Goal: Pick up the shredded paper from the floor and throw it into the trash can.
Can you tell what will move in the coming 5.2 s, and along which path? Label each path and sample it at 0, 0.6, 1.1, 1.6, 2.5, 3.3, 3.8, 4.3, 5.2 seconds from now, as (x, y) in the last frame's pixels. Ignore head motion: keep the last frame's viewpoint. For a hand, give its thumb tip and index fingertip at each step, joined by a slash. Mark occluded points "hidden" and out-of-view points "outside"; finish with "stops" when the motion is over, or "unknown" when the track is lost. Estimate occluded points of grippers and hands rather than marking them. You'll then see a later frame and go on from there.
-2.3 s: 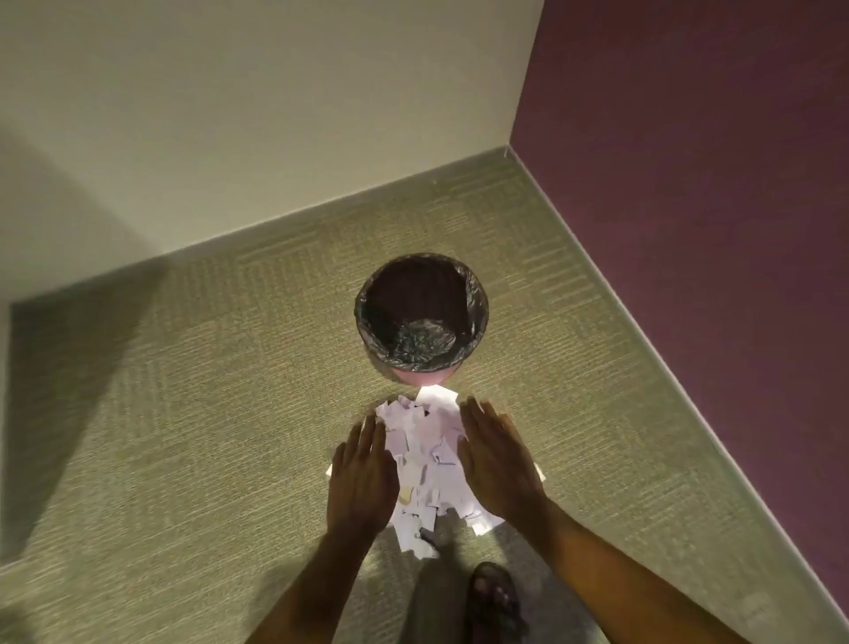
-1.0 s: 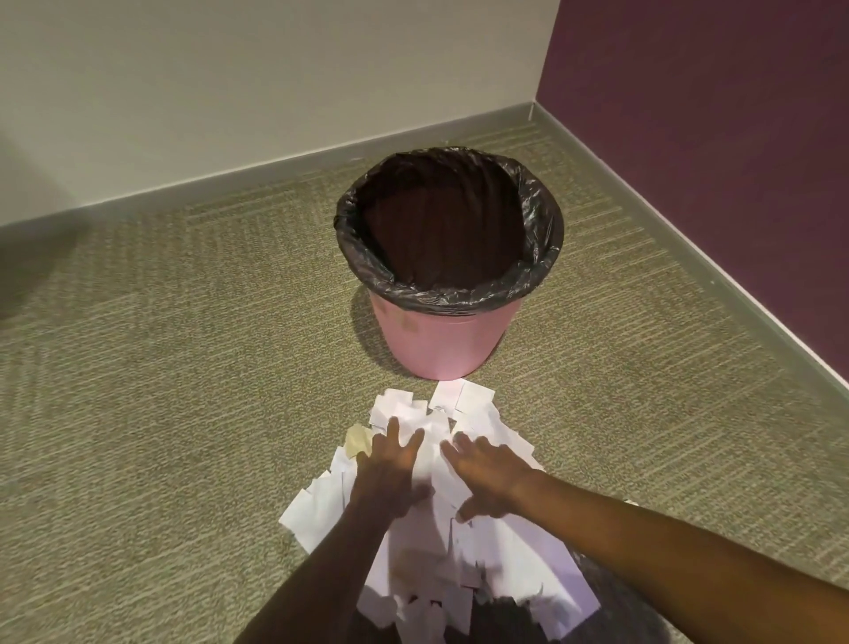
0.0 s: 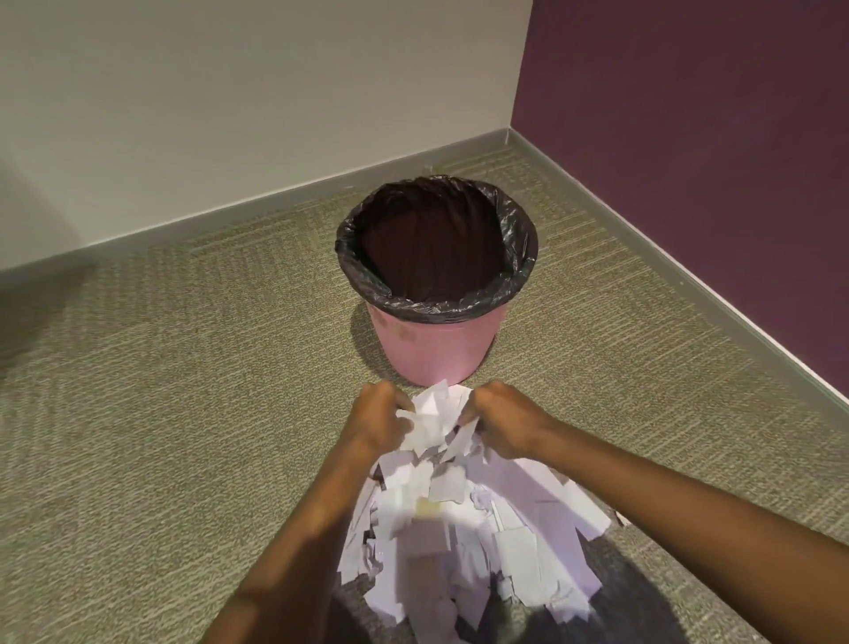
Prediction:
bunch of white paper scraps: (419, 428) (390, 231) (419, 259) hidden hidden hidden hidden hidden hidden
bunch of white paper scraps: (459, 428) (493, 195) (468, 230) hidden hidden hidden hidden hidden hidden
bunch of white paper scraps with a yellow piece: hidden hidden hidden hidden hidden (439, 501) (406, 438) (400, 225) hidden
small bunch of white paper scraps: hidden hidden hidden hidden hidden (472, 465) (504, 416) (517, 252) hidden
left hand: (405, 423)/(408, 408) (368, 242)/(365, 230) (421, 237)/(411, 236) (394, 281)/(390, 295) (420, 555)/(428, 480) (432, 509)/(437, 492) (401, 419)/(404, 406) (384, 217)/(392, 189) (430, 239)/(421, 229)
right hand: (492, 423)/(462, 425) (501, 218)/(496, 209) (476, 259)/(477, 248) (485, 297)/(480, 297) (479, 527)/(439, 461) (499, 478)/(493, 487) (499, 405)/(498, 403) (514, 246)/(511, 245) (485, 259)/(488, 240)

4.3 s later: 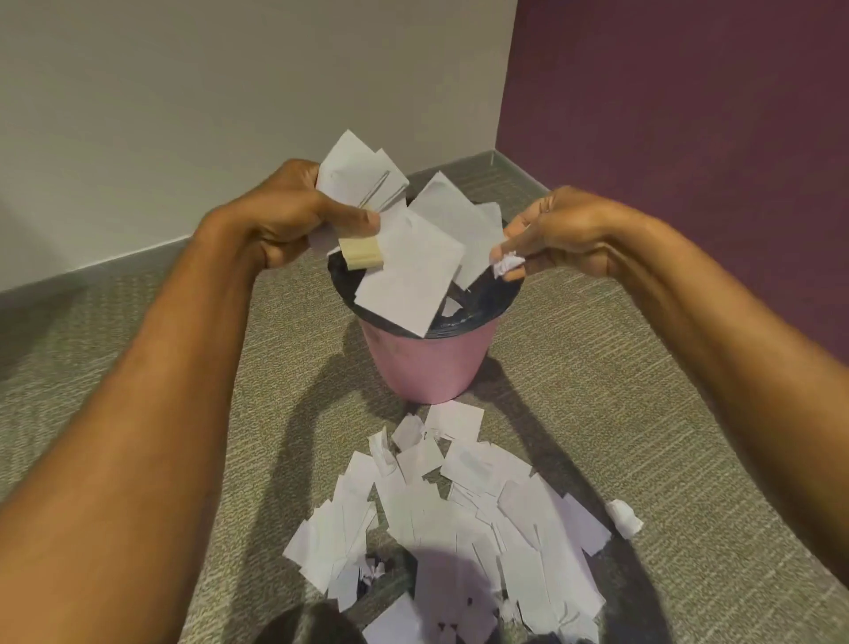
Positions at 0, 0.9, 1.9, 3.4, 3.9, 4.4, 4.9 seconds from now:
bunch of white paper scraps: hidden (407, 449) (412, 439) (395, 377) (354, 314) (396, 249) (410, 244)
bunch of white paper scraps: hidden (468, 445) (454, 432) (473, 406) (450, 302) (463, 245) (446, 288)
left hand: (375, 232)/(383, 204) (421, 253)/(412, 244) (441, 479)/(421, 414) (415, 392)/(408, 385) (390, 329)/(376, 317) (412, 268)/(401, 251) (425, 253)/(412, 225)
right hand: (503, 258)/(501, 257) (476, 272)/(478, 253) (457, 460)/(456, 404) (475, 371)/(460, 366) (465, 269)/(467, 254) (485, 227)/(489, 218) (469, 239)/(465, 241)

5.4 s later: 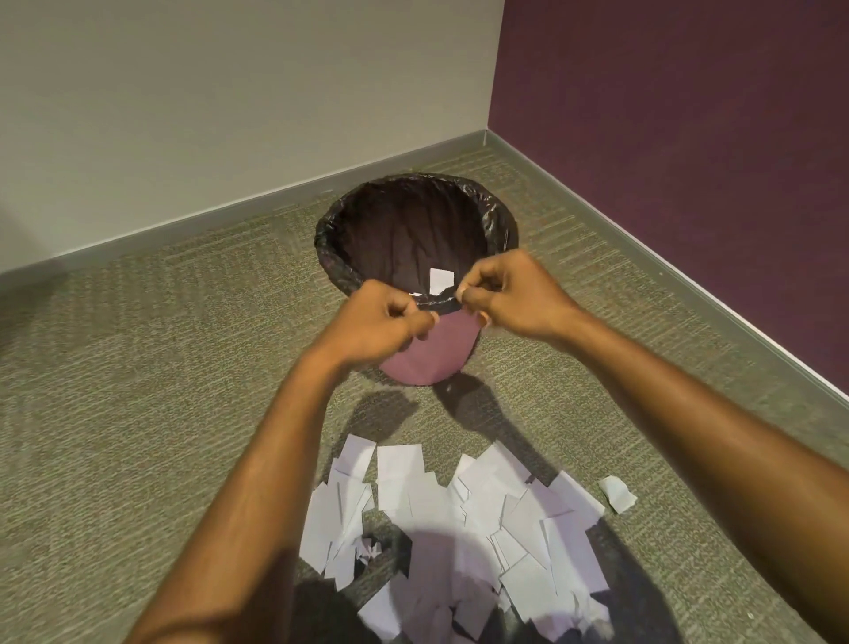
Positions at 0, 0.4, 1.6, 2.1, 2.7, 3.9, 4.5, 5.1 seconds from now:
bunch of white paper scraps: hidden (409, 501) (421, 500) (419, 488) (425, 491) (397, 408) (372, 211) hidden
bunch of white paper scraps: hidden (476, 500) (473, 498) (473, 497) (475, 497) (464, 428) (451, 205) hidden
left hand: (431, 317)/(417, 340) (444, 605)/(417, 525) (425, 537)/(442, 488) (430, 541)/(445, 499) (447, 517)/(450, 512) (398, 398)/(399, 373) (383, 208)/(360, 188) (396, 239)/(367, 212)
right hand: (465, 294)/(462, 302) (463, 516)/(458, 477) (483, 534)/(456, 478) (475, 529)/(466, 494) (494, 553)/(468, 492) (473, 417)/(469, 384) (450, 217)/(463, 201) (443, 235)/(448, 241)

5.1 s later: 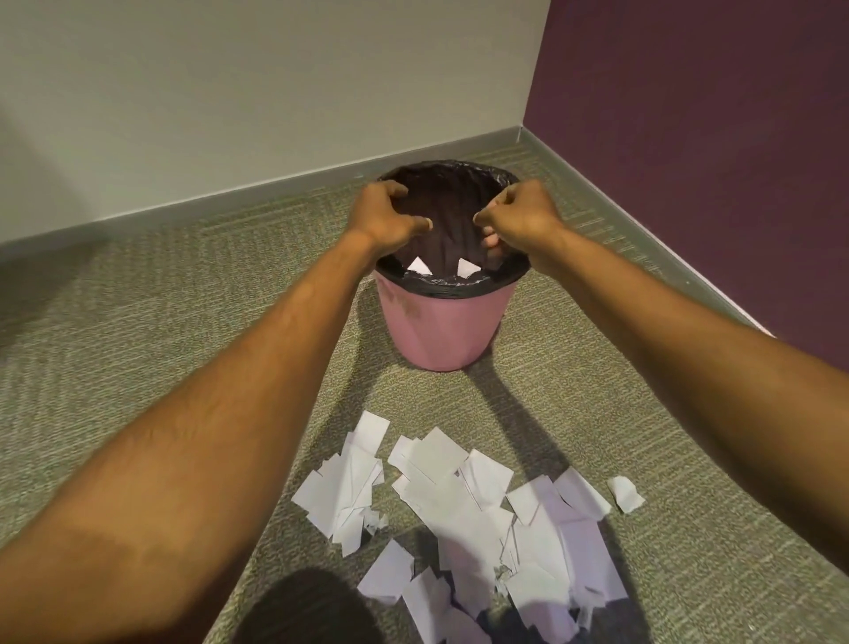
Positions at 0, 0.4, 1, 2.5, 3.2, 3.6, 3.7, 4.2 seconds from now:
bunch of white paper scraps: (341, 487) (341, 487) (342, 483) (310, 266) (417, 202) hidden hidden hidden
bunch of white paper scraps: (432, 475) (432, 475) (424, 475) (448, 381) (476, 237) (449, 252) hidden hidden
left hand: (430, 221)/(404, 194) (327, 353)/(322, 363) (377, 554)/(351, 499) (318, 234)/(315, 222) (413, 193)/(405, 179) (428, 172)/(415, 172) (410, 170)/(404, 168) (386, 353)/(386, 367)
right hand: (477, 222)/(481, 228) (436, 361)/(434, 361) (429, 516)/(426, 440) (449, 371)/(438, 351) (486, 224)/(490, 213) (473, 229)/(482, 199) (473, 228)/(482, 201) (477, 253)/(471, 249)

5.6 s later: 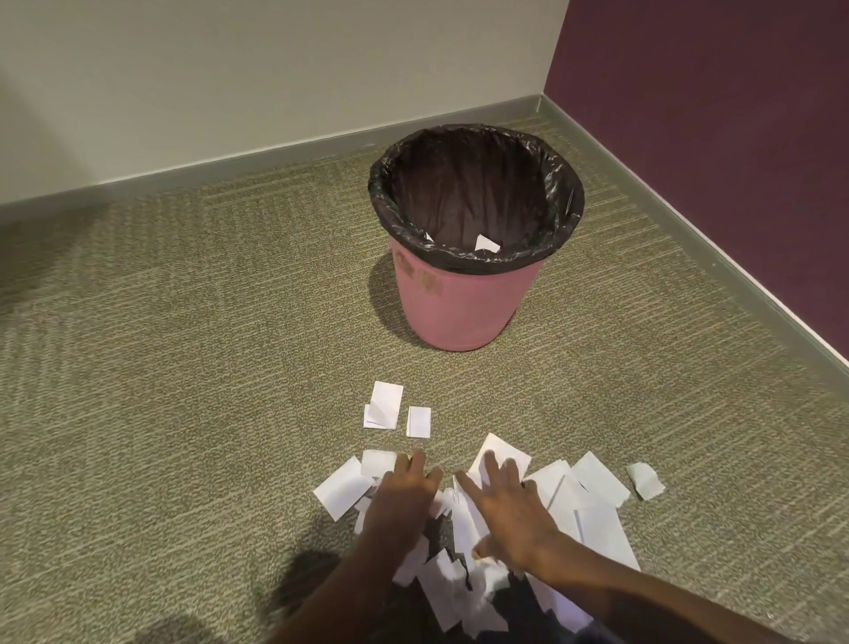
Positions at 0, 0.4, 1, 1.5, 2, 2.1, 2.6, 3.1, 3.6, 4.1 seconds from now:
bunch of white paper scraps: (383, 405) (383, 405) (392, 401) (411, 413) (445, 428) (444, 434) (414, 414) (415, 283) (454, 168) hidden
bunch of white paper scraps: (484, 491) (477, 499) (486, 485) (485, 476) (484, 489) (481, 495) (481, 450) (499, 338) (499, 204) (456, 237)
left hand: (404, 540)/(422, 512) (432, 497)/(428, 490) (419, 418)/(389, 380) (435, 444)/(407, 392) (422, 430)/(433, 422) (423, 433)/(432, 434) (424, 397)/(404, 398) (431, 263)/(417, 248) (454, 156)/(436, 157) (389, 187)/(396, 212)
right hand: (479, 541)/(463, 463) (501, 510)/(464, 482) (501, 481)/(473, 452) (472, 490)/(488, 434) (506, 494)/(484, 459) (508, 492)/(486, 467) (498, 425)/(491, 405) (516, 313)/(509, 280) (537, 185)/(533, 182) (523, 196)/(521, 193)

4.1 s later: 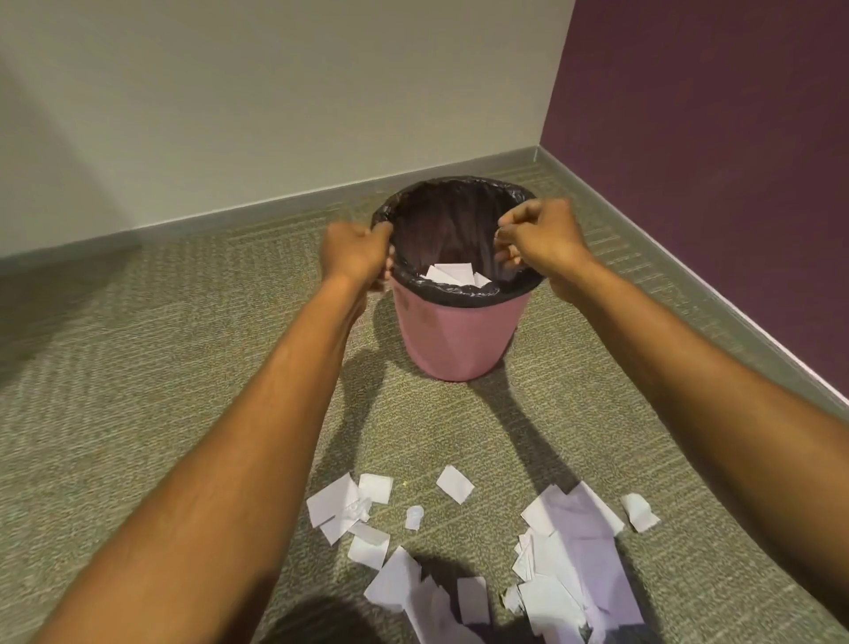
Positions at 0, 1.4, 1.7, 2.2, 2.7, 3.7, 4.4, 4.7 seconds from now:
small bunch of white paper scraps: (366, 497) (371, 479) (372, 467) (377, 381) (437, 229) hidden hidden hidden
small bunch of white paper scraps: (455, 483) (409, 497) (406, 520) (456, 299) (490, 250) hidden hidden hidden
small bunch of white paper scraps: hidden hidden hidden (351, 520) (351, 520) (348, 516) (382, 536) (391, 481)
small bunch of white paper scraps: (409, 591) (409, 591) (409, 591) (409, 591) (409, 591) (401, 591) (430, 546) (450, 486)
left hand: (386, 230)/(392, 252) (378, 528)/(380, 480) (372, 539)/(377, 519) (382, 406)/(378, 391) (453, 228)/(433, 215) (370, 574)/(369, 501) (388, 544)/(381, 542) (394, 479)/(389, 478)
right hand: (503, 238)/(500, 235) (426, 506)/(402, 503) (429, 543)/(413, 542) (437, 315)/(449, 311) (489, 242)/(492, 238) (431, 634)/(394, 566) (455, 553)/(445, 549) (460, 499)/(468, 496)

